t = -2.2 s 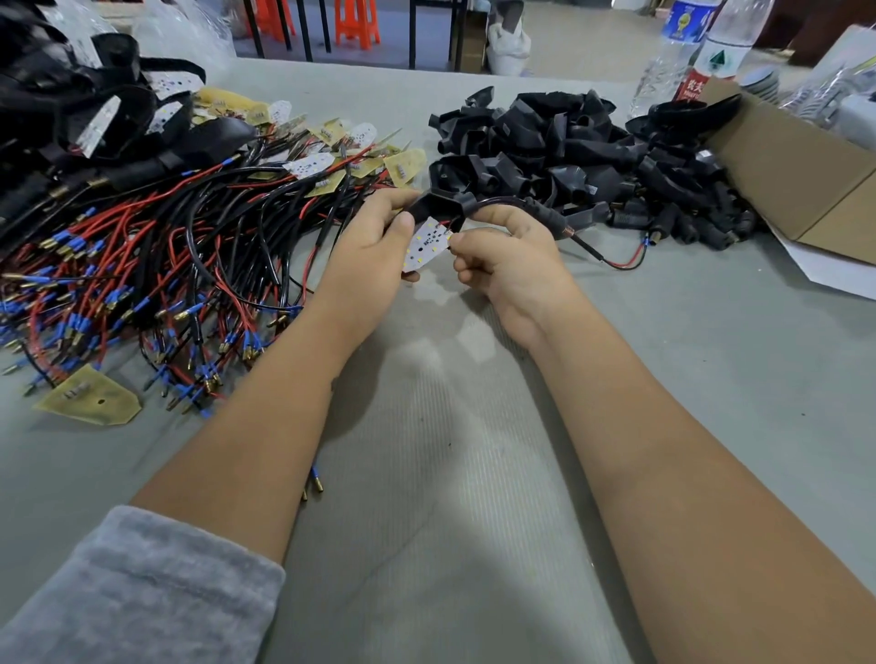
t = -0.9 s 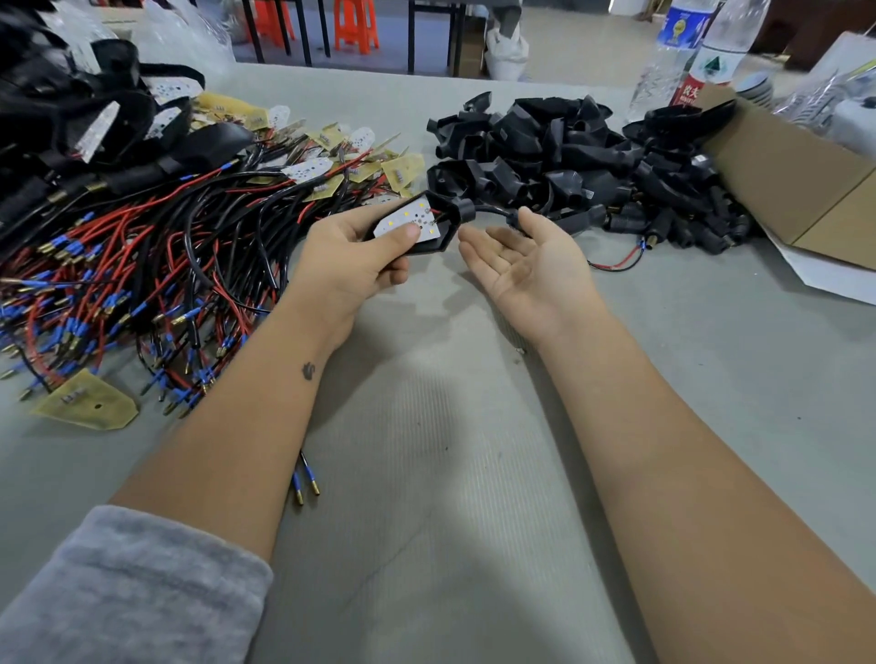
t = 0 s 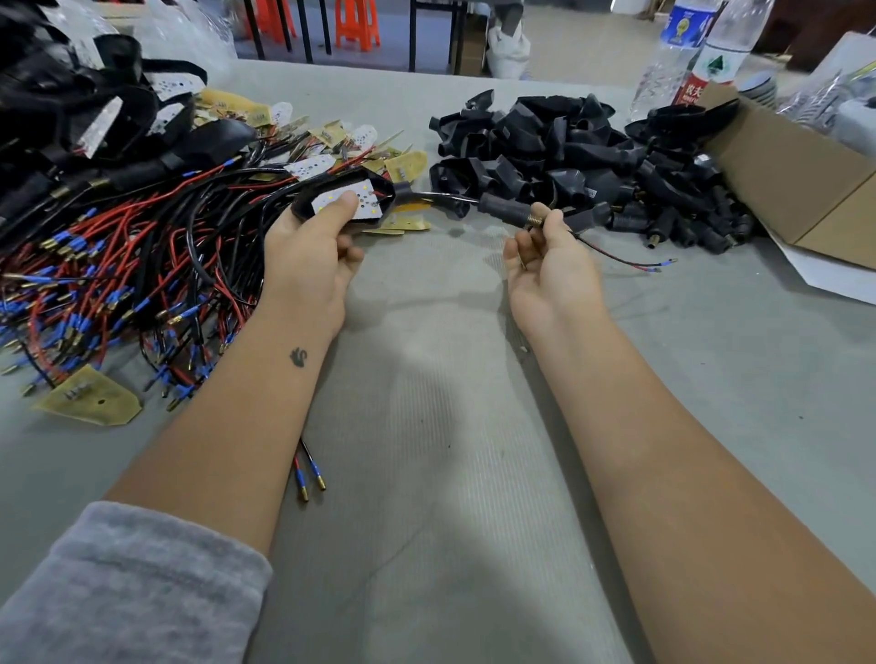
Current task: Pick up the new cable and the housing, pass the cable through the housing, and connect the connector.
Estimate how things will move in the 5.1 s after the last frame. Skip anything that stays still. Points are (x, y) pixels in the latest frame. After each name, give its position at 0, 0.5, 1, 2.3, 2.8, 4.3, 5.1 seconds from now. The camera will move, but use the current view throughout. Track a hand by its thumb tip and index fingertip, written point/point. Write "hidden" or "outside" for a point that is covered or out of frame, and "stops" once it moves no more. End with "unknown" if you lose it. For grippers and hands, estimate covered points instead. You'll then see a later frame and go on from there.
black plastic lamp housing: (350, 194) (339, 194) (344, 195) (369, 203) (372, 203) (301, 250) (292, 240)
cable with LED board: (454, 200) (446, 205) (524, 216) (548, 220) (542, 219) (473, 211) (479, 210)
black connector stem with brass thread: (509, 211) (494, 213) (473, 203) (463, 212) (465, 212) (383, 224) (370, 207)
left hand: (357, 203)/(338, 202) (342, 198)/(328, 199) (349, 197)/(333, 202) (375, 201)/(367, 199) (376, 204)/(370, 204) (444, 231)/(430, 210) (422, 202)/(417, 187)
right hand: (548, 216)/(531, 210) (551, 210)/(534, 221) (562, 213)/(545, 215) (518, 213)/(516, 213) (501, 218)/(501, 210) (525, 188)/(508, 203) (535, 214)/(534, 212)

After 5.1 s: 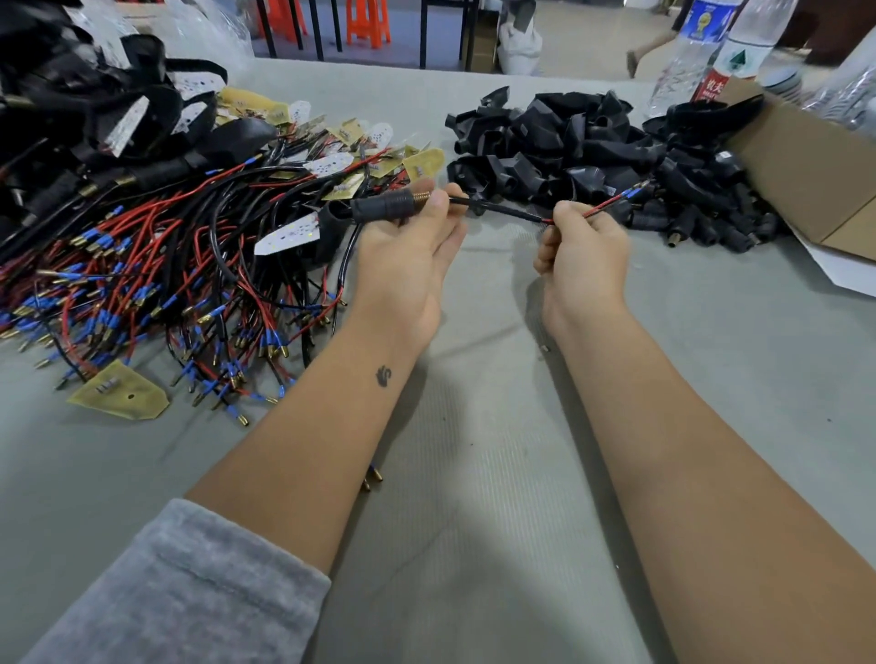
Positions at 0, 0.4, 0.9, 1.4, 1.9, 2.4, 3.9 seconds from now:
black plastic lamp housing: (315, 238) (306, 188) (522, 194) (558, 207) (564, 216) (574, 209) (61, 84)
cable with LED board: (500, 208) (474, 262) (393, 356) (400, 354) (401, 355) (410, 359) hidden
black connector stem with brass thread: (393, 205) (388, 183) (490, 248) (516, 269) (514, 274) (520, 271) (31, 165)
left hand: (444, 201)/(440, 185) (437, 197)/(443, 189) (489, 287)/(525, 288) (500, 291)/(525, 303) (501, 293)/(519, 306) (502, 298)/(522, 307) (406, 250)/(388, 236)
right hand: (556, 212)/(555, 210) (553, 199)/(559, 197) (562, 181)/(512, 195) (551, 187)/(538, 200) (564, 185)/(551, 199) (570, 206)/(557, 208) (485, 208)/(470, 207)

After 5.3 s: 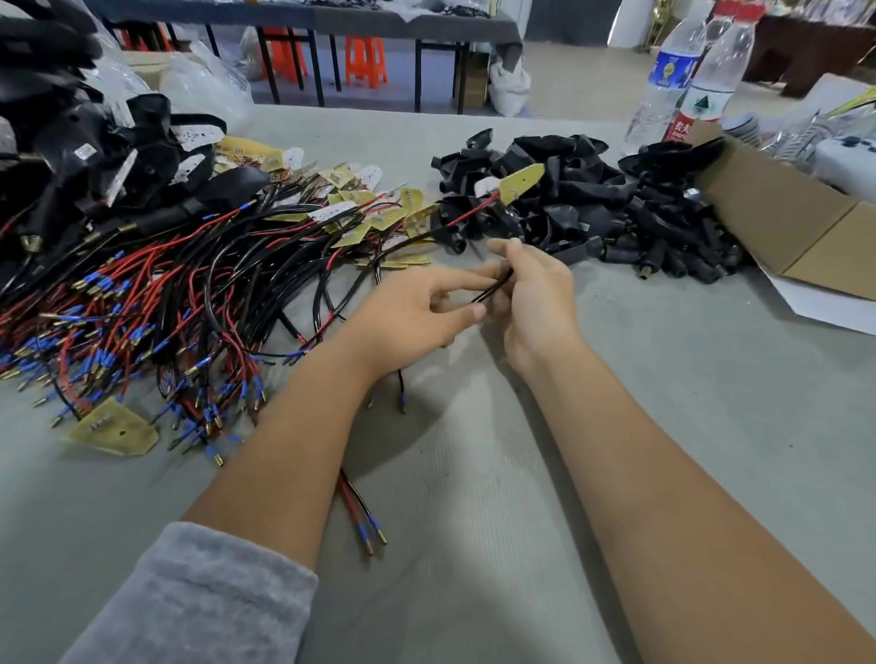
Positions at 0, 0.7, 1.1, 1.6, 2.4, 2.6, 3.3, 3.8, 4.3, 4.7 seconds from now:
cable with LED board: (495, 285) (521, 257) (493, 277) (524, 273) (563, 245) (563, 238) (549, 243) (581, 245) (618, 240) (578, 231)
black plastic lamp housing: hidden hidden hidden hidden hidden hidden hidden hidden (566, 249) (475, 315)
cable with LED board: (397, 246) (365, 248) (363, 250) (348, 227) (342, 279) stops
left hand: (481, 304)/(498, 284) (370, 262)/(336, 227) (366, 270)/(382, 259) (365, 247)/(351, 230) (479, 269)/(501, 283) (484, 297)/(499, 270) (462, 282)/(482, 290) (457, 282)/(471, 292) (464, 284)/(467, 287) (442, 250)/(442, 238)
right hand: (509, 246)/(486, 249) (526, 247)/(503, 249) (482, 262)/(466, 277) (503, 259)/(480, 273) (561, 240)/(559, 238) (566, 233)/(560, 229) (475, 256)/(469, 286) (520, 234)/(511, 234) (591, 227)/(572, 222) (529, 224)/(493, 254)

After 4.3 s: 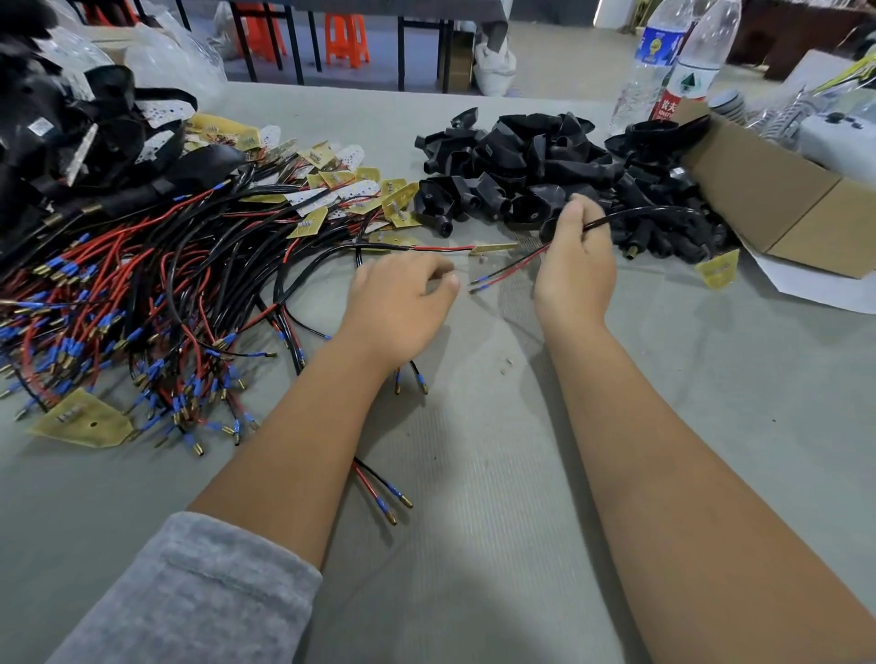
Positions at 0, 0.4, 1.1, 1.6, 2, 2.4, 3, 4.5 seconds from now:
cable with LED board: (605, 219) (565, 209) (564, 222) (551, 238) (559, 241) (577, 236) (551, 247) (551, 253)
black plastic lamp housing: (553, 226) (461, 295) (461, 295) (461, 295) (461, 295) (454, 288) (442, 245) (464, 235)
left hand: (451, 266)/(454, 269) (426, 230)/(427, 219) (426, 246)/(450, 243) (430, 252)/(436, 234) (453, 261)/(433, 242) (434, 264)/(417, 288) (424, 230)/(423, 222) (439, 241)/(441, 214)
right hand: (578, 206)/(559, 201) (516, 203)/(479, 234) (528, 212)/(504, 234) (470, 243)/(470, 230) (479, 238)/(477, 236) (502, 221)/(499, 221) (470, 248)/(464, 249) (459, 241)/(453, 240)

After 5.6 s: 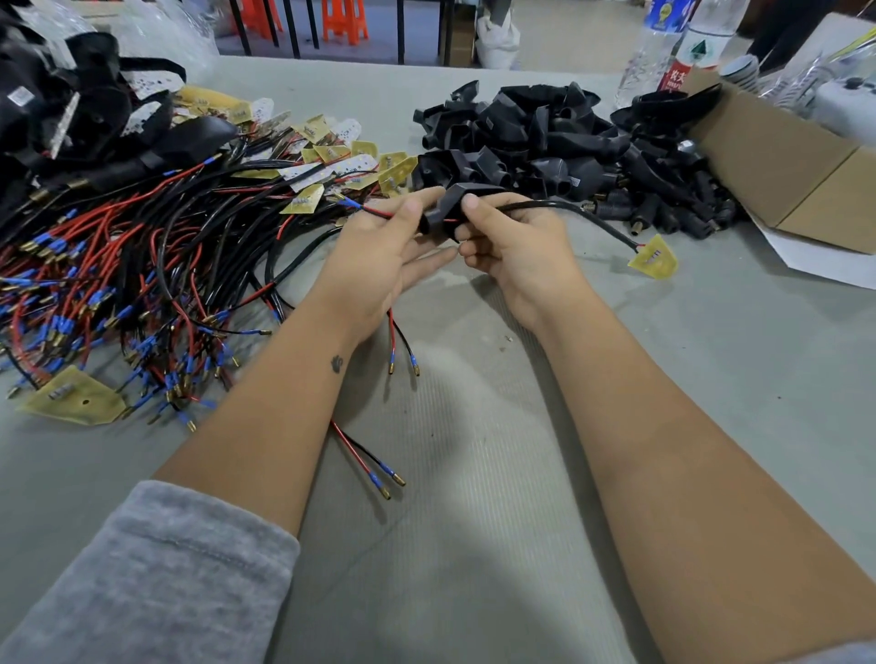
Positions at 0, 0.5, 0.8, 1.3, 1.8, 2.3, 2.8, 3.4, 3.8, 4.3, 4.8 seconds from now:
cable with LED board: (527, 205) (497, 201) (426, 218) (386, 201) (339, 204) (339, 205) (330, 196) (321, 190) (313, 188) (307, 186) (298, 182)
black plastic lamp housing: (461, 205) (456, 205) (465, 204) (458, 198) (431, 181) (441, 191) (439, 195) (451, 210) (452, 205) (464, 210) (465, 215)
left hand: (415, 199)/(446, 188) (418, 201)/(435, 195) (439, 218)/(452, 187) (416, 192)/(428, 168) (368, 182)/(397, 167) (380, 188)/(406, 176) (379, 185)/(406, 181) (410, 197)/(433, 190) (396, 195)/(424, 191) (387, 200)/(409, 203) (312, 179)/(330, 169)
right hand: (466, 205)/(463, 214) (459, 205)/(454, 216) (468, 200)/(461, 208) (486, 190)/(483, 202) (488, 185)/(492, 195) (504, 174)/(496, 193) (494, 181)/(498, 210) (472, 213)/(474, 223) (464, 213)/(472, 219) (457, 212)/(465, 206) (475, 206)/(474, 227)

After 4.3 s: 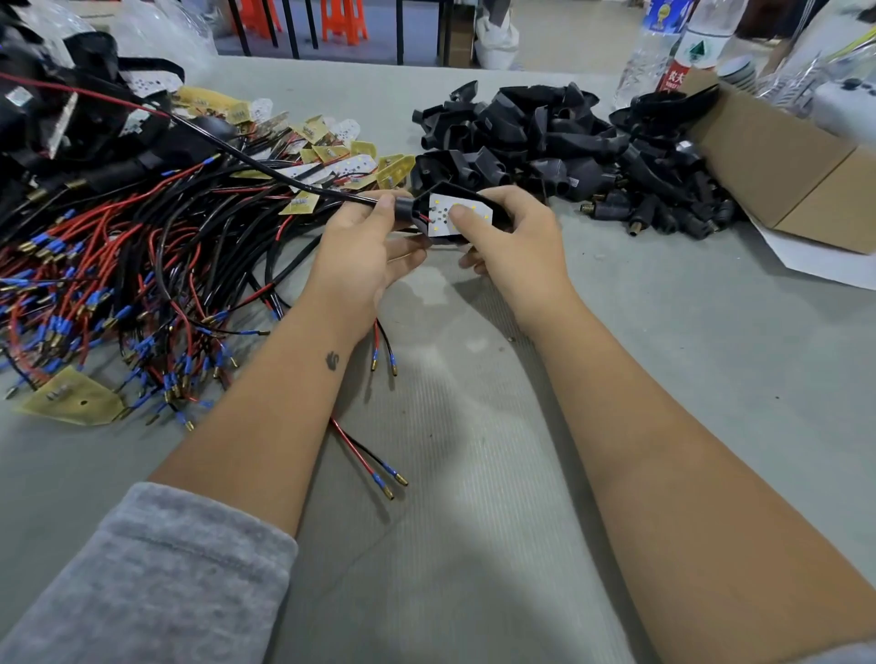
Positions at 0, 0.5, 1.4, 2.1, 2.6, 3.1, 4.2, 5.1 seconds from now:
cable with LED board: (304, 186) (294, 182) (456, 221) (476, 190) (403, 230) (373, 232) (385, 354) (380, 355)
black plastic lamp housing: (461, 209) (463, 215) (467, 346) (483, 337) (526, 352) (527, 353) (488, 405) (485, 414)
left hand: (384, 199)/(406, 203) (309, 178)/(327, 168) (465, 254)/(489, 267) (476, 234)/(466, 289) (340, 181)/(383, 184) (312, 179)/(339, 181) (410, 225)/(430, 235) (400, 214)/(414, 222)
right hand: (454, 212)/(462, 206) (473, 206)/(472, 227) (461, 202)/(450, 221) (468, 204)/(464, 215) (423, 258)/(431, 270) (418, 271)/(429, 280) (610, 237)/(618, 231) (505, 175)/(489, 200)

